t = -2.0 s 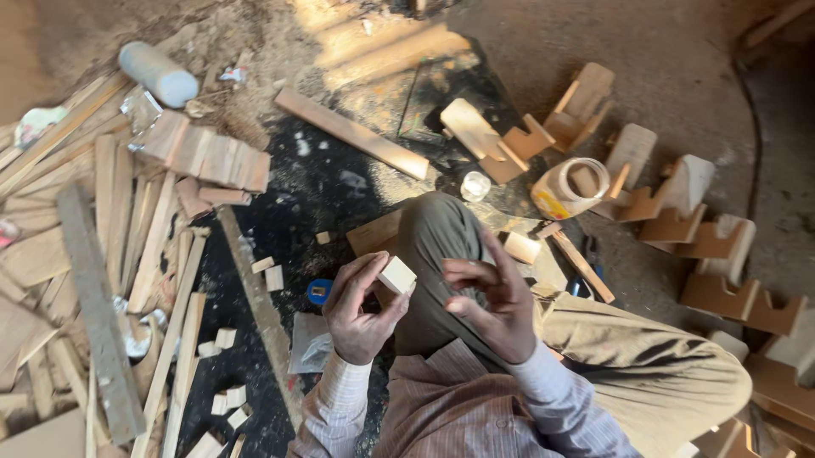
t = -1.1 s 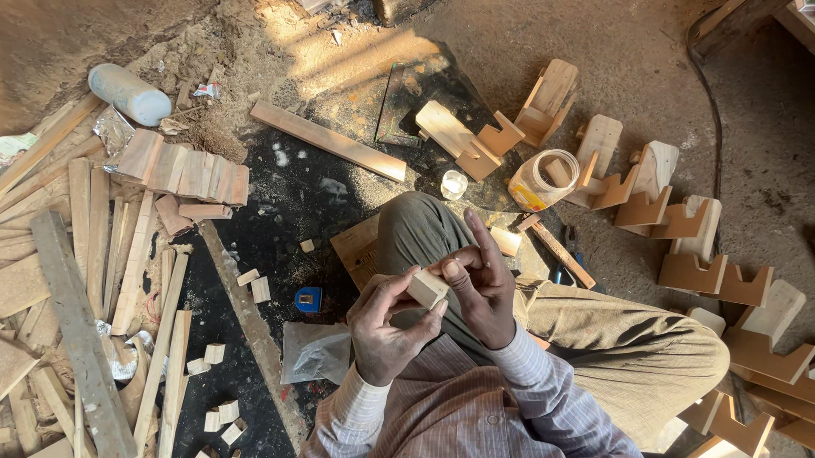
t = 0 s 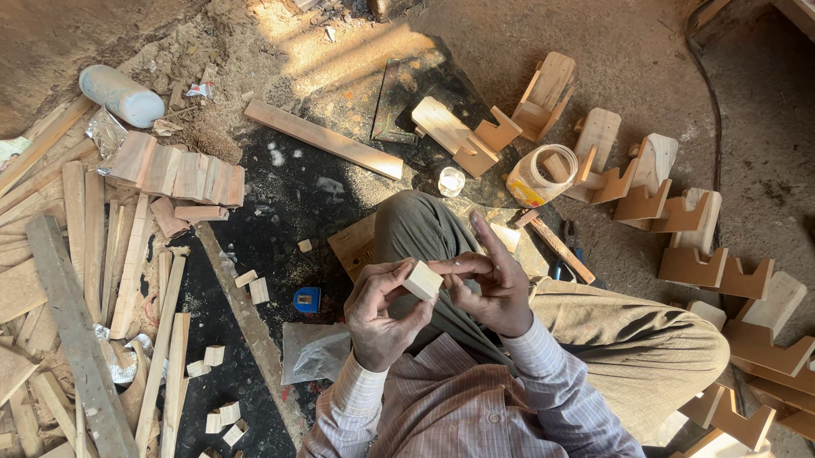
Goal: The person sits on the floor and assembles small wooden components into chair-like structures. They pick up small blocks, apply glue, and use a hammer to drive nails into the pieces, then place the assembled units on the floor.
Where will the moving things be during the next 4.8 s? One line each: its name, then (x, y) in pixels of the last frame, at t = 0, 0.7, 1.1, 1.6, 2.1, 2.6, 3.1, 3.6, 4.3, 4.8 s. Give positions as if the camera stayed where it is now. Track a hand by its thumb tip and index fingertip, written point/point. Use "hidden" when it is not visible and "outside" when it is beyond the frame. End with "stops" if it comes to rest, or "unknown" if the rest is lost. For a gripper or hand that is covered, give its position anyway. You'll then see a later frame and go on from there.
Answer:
small wooden cube: (423, 281) (426, 283) (433, 281) (442, 272) (456, 251) (446, 251) (426, 240) (429, 230) (427, 232) (424, 238)
left hand: (433, 295)/(412, 266) (439, 302)/(419, 275) (438, 291)/(420, 270) (449, 287)/(433, 260) (465, 279)/(447, 233) (454, 268)/(441, 235) (430, 260)/(416, 231) (432, 245)/(423, 218) (430, 249)/(421, 222) (428, 257)/(416, 229)
right hand: (448, 283)/(481, 208) (451, 279)/(483, 209) (459, 283)/(484, 206) (464, 286)/(497, 203) (475, 256)/(501, 193) (472, 258)/(495, 204) (451, 196)/(457, 169) (432, 185)/(439, 164) (434, 188)/(441, 167) (446, 186)/(455, 165)

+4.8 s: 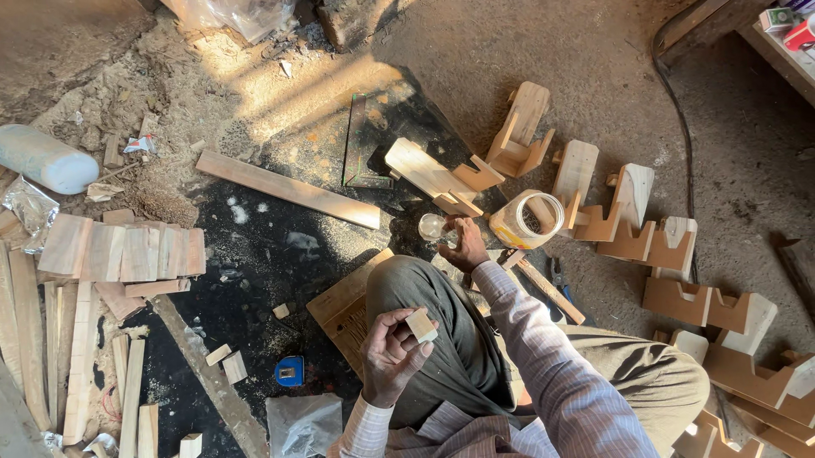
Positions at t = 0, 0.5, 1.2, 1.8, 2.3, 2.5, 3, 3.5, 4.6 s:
small wooden cube: (422, 326) (421, 320) (479, 342) (491, 352) (494, 360) (496, 361) (500, 369) (492, 359) hidden
left hand: (428, 348)/(411, 315) (426, 341)/(412, 306) (475, 366)/(466, 322) (487, 379)/(481, 334) (489, 385)/(484, 339) (490, 385)/(486, 339) (492, 390)/(489, 344) (483, 382)/(480, 336) (495, 292)/(499, 285)
right hand: (433, 246)/(440, 221) (470, 289)/(467, 262) (504, 370)/(499, 357) (504, 393)/(498, 368) (515, 391)/(516, 379) (520, 365)/(523, 348) (506, 401)/(511, 356) (518, 428)/(525, 405) (552, 331)/(584, 299)

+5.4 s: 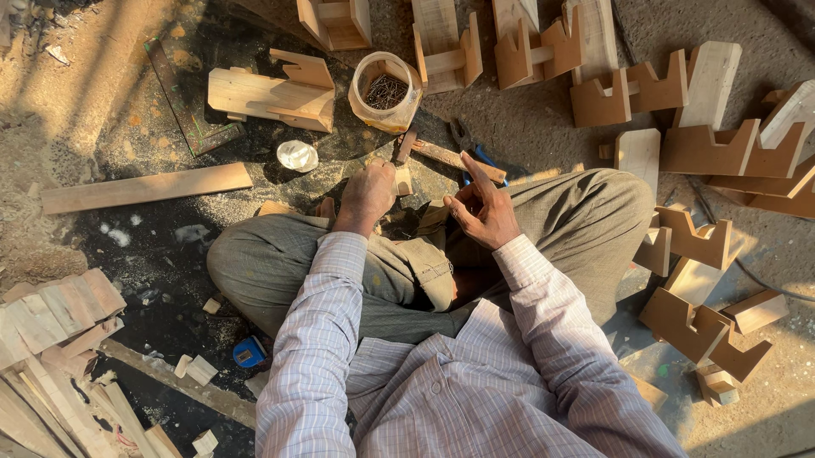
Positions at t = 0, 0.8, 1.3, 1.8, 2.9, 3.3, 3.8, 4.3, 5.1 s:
left hand: (389, 185)/(388, 174) (392, 184)/(392, 175) (383, 199)/(382, 163) (371, 180)/(370, 170) (387, 189)/(379, 177) (383, 180)/(378, 177) (386, 179)/(381, 176) (387, 180)/(383, 176) (390, 197)/(374, 161)

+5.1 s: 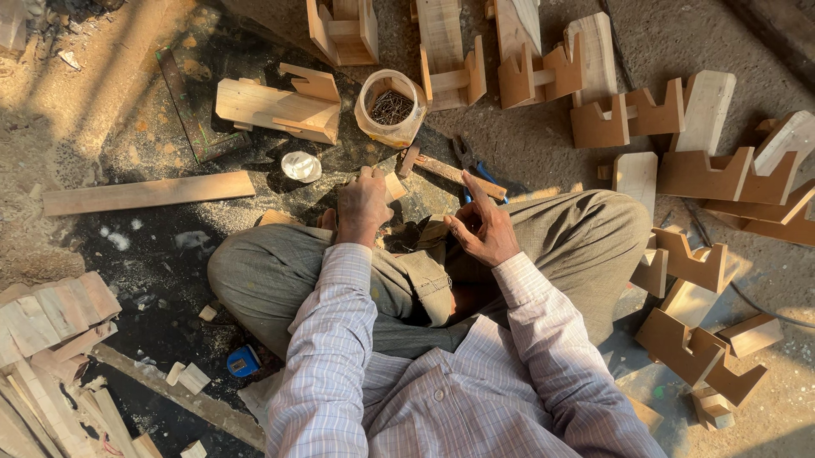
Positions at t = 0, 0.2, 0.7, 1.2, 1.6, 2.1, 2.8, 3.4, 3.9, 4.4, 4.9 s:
small wooden cube: hidden hidden hidden (426, 236) (434, 232) (471, 232) (743, 324) (752, 256) (744, 233) (753, 225) hidden
wooden wedge block: (392, 187) (388, 190) (398, 194) (423, 228) (432, 223) (469, 220) (743, 315) (741, 268) (734, 243) (744, 235) (737, 226)
left hand: (391, 212)/(376, 176) (377, 215)/(364, 179) (387, 216)/(378, 198) (401, 254)/(399, 215) (411, 248)/(411, 205) (414, 247)/(412, 197) (401, 240)/(397, 200) (405, 235)/(394, 190) (405, 229)/(390, 182) (404, 228)/(388, 181) (405, 227)/(383, 181)
right hand: (441, 218)/(466, 161) (441, 220)/(464, 163) (450, 211)/(474, 163) (449, 228)/(469, 176) (461, 228)/(483, 178) (502, 232)/(530, 185) (754, 350)/(797, 353) (743, 280)/(759, 299) (741, 245)/(764, 277) (747, 241)/(767, 275) (742, 234)/(773, 270)

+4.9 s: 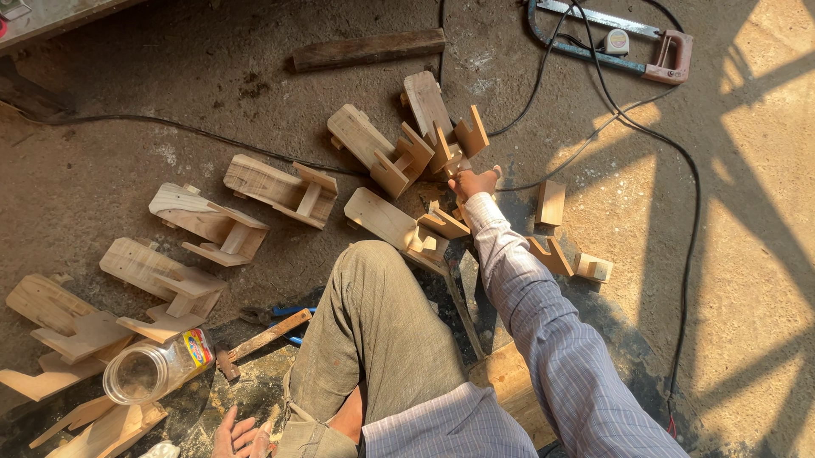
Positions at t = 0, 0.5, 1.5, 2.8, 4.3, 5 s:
left hand: (271, 415)/(225, 400) (273, 410)/(227, 392) (273, 416)/(230, 397) (322, 337)/(296, 307) (380, 197)/(390, 161) (358, 200)/(352, 170)
right hand: (458, 170)/(505, 162) (457, 161)/(477, 163) (418, 148)/(423, 99) (396, 162)/(361, 121) (425, 187)/(370, 141) (402, 218)/(368, 173)

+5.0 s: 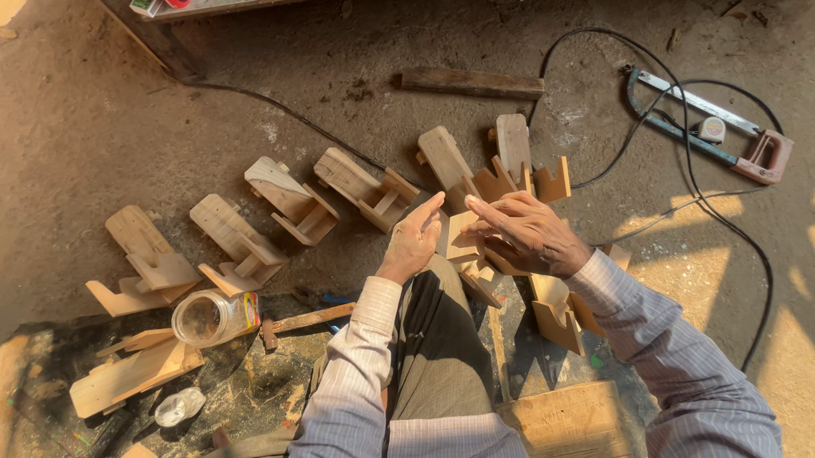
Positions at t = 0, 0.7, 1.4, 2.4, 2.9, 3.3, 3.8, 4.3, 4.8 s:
wooden wedge block: (463, 234) (259, 384) (270, 378) (265, 385) stops
left hand: (442, 218)/(442, 189) (260, 378)/(237, 377) (258, 379)/(249, 376) outside outside outside outside outside outside
right hand: (484, 246)/(472, 197) (350, 327)/(344, 275) (331, 330)/(319, 303) (332, 309)/(323, 305) (334, 303)/(323, 303) (300, 385)/(280, 364) outside outside outside

